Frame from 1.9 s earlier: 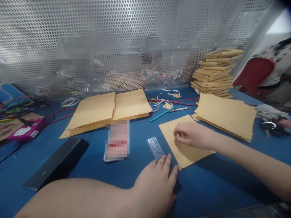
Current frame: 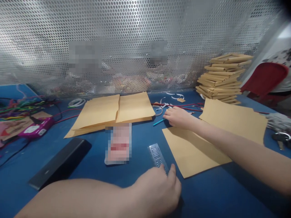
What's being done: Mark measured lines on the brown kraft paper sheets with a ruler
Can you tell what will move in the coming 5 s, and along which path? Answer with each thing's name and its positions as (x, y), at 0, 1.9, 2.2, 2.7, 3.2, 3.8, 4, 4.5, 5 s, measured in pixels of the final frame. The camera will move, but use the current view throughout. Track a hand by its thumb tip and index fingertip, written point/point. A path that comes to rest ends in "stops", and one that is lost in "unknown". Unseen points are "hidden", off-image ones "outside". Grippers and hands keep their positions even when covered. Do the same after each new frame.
clear plastic ruler: (161, 165) (159, 171) (164, 171) (167, 174) (168, 173) (182, 142) (187, 140) (189, 139) (189, 143)
turquoise pencil: (165, 119) (165, 175) (170, 176) (179, 165) (167, 133) (202, 117) (208, 123) (208, 127) (208, 132)
left hand: (173, 189)/(177, 178) (139, 156)/(141, 164) (157, 158)/(153, 164) (157, 151)/(153, 155) (173, 208)/(165, 201) (192, 199)/(184, 191) (196, 188)/(203, 182) (191, 176)/(196, 161) (194, 189)/(198, 167)
right hand: (172, 117)/(168, 120) (165, 199)/(159, 186) (170, 192)/(166, 189) (172, 181)/(174, 174) (158, 152)/(164, 145) (188, 122)/(201, 124) (196, 127)/(207, 132) (202, 133)/(211, 141) unknown

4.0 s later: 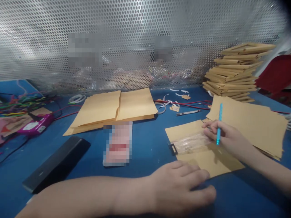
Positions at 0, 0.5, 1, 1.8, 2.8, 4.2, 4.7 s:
clear plastic ruler: (193, 143) (197, 145) (199, 150) (199, 152) (198, 151) stops
turquoise pencil: (220, 124) (220, 130) (220, 136) (219, 145) (219, 144) (207, 129) (210, 136)
left hand: (204, 201)/(212, 193) (197, 183)/(203, 166) (200, 198)/(205, 174) (200, 197)/(203, 174) (199, 193)/(201, 169) (202, 200)/(203, 168) (202, 200)/(201, 168)
right hand: (204, 128)/(216, 134) (210, 135)/(221, 144) unknown

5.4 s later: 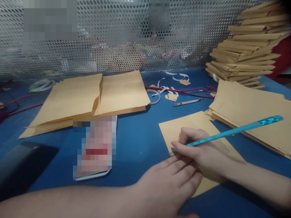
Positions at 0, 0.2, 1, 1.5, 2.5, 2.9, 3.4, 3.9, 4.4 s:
turquoise pencil: (227, 133) (228, 134) (229, 134) (231, 129) (229, 130) (219, 120) (228, 126) (228, 125) (232, 123)
right hand: (172, 142)/(188, 149) (172, 143)/(186, 151) (173, 143)/(185, 153) (178, 143)/(189, 149) (180, 144)/(189, 149) (182, 138)/(194, 141) (181, 143)/(191, 144) (180, 141)/(191, 144) (184, 139)/(197, 143)

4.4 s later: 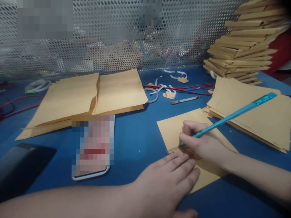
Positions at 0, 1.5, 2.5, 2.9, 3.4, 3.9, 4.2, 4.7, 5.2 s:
clear plastic ruler: (197, 151) (214, 179) (215, 182) stops
turquoise pencil: (228, 119) (270, 157) (244, 150) (247, 152) (241, 162) (241, 162) (240, 161) (246, 160) (239, 158)
left hand: (201, 215)/(200, 171) outside outside outside outside outside outside outside outside
right hand: (181, 136)/(195, 140) (194, 159)/(217, 171) (188, 159)/(207, 169) (187, 162)/(207, 172) (184, 177)/(199, 187) (185, 176)/(199, 188) (184, 176)/(197, 186) (189, 170)/(205, 180) (190, 172)/(205, 182)

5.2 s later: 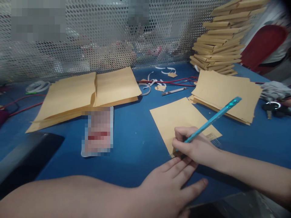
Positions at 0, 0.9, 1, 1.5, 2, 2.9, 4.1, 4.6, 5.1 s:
clear plastic ruler: (196, 149) (197, 148) (196, 148) (196, 148) (196, 148) (196, 149) (175, 133) (157, 134) (155, 131)
turquoise pencil: (207, 125) (211, 124) (210, 122) (209, 121) (208, 121) (206, 118) (237, 127) (238, 136) (193, 112)
right hand: (175, 142)/(184, 145) (176, 141)/(186, 144) (177, 140)/(187, 142) (178, 139)/(187, 143) (178, 139)/(187, 142) (180, 137)/(190, 139) (179, 117)/(180, 126) (177, 122)/(174, 130) (165, 109)/(165, 111)

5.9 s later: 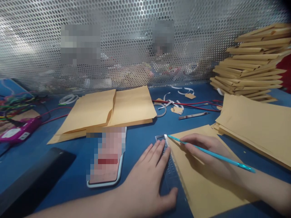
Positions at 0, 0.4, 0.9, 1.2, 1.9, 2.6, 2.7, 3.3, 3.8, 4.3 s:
turquoise pencil: (211, 154) (211, 155) (210, 154) (210, 155) (211, 155) (210, 155) (211, 155) (211, 155) (232, 161) (234, 153)
left hand: (172, 192)/(172, 148) (174, 192)/(172, 149) (179, 195)/(171, 148) (183, 197)/(170, 148) (183, 195)/(169, 145) (182, 195)/(169, 146) (182, 195)/(169, 146) (183, 193)/(169, 146) (183, 196)/(169, 147) (186, 203)/(169, 151)
right hand: (185, 145)/(179, 145) (185, 144)/(179, 145) (185, 145)/(179, 144) (186, 145)/(179, 144) (186, 145)/(179, 144) (185, 145)/(179, 145) (184, 146)/(179, 145) (184, 145)/(179, 145) (196, 157)/(192, 160) (204, 147)/(196, 147)

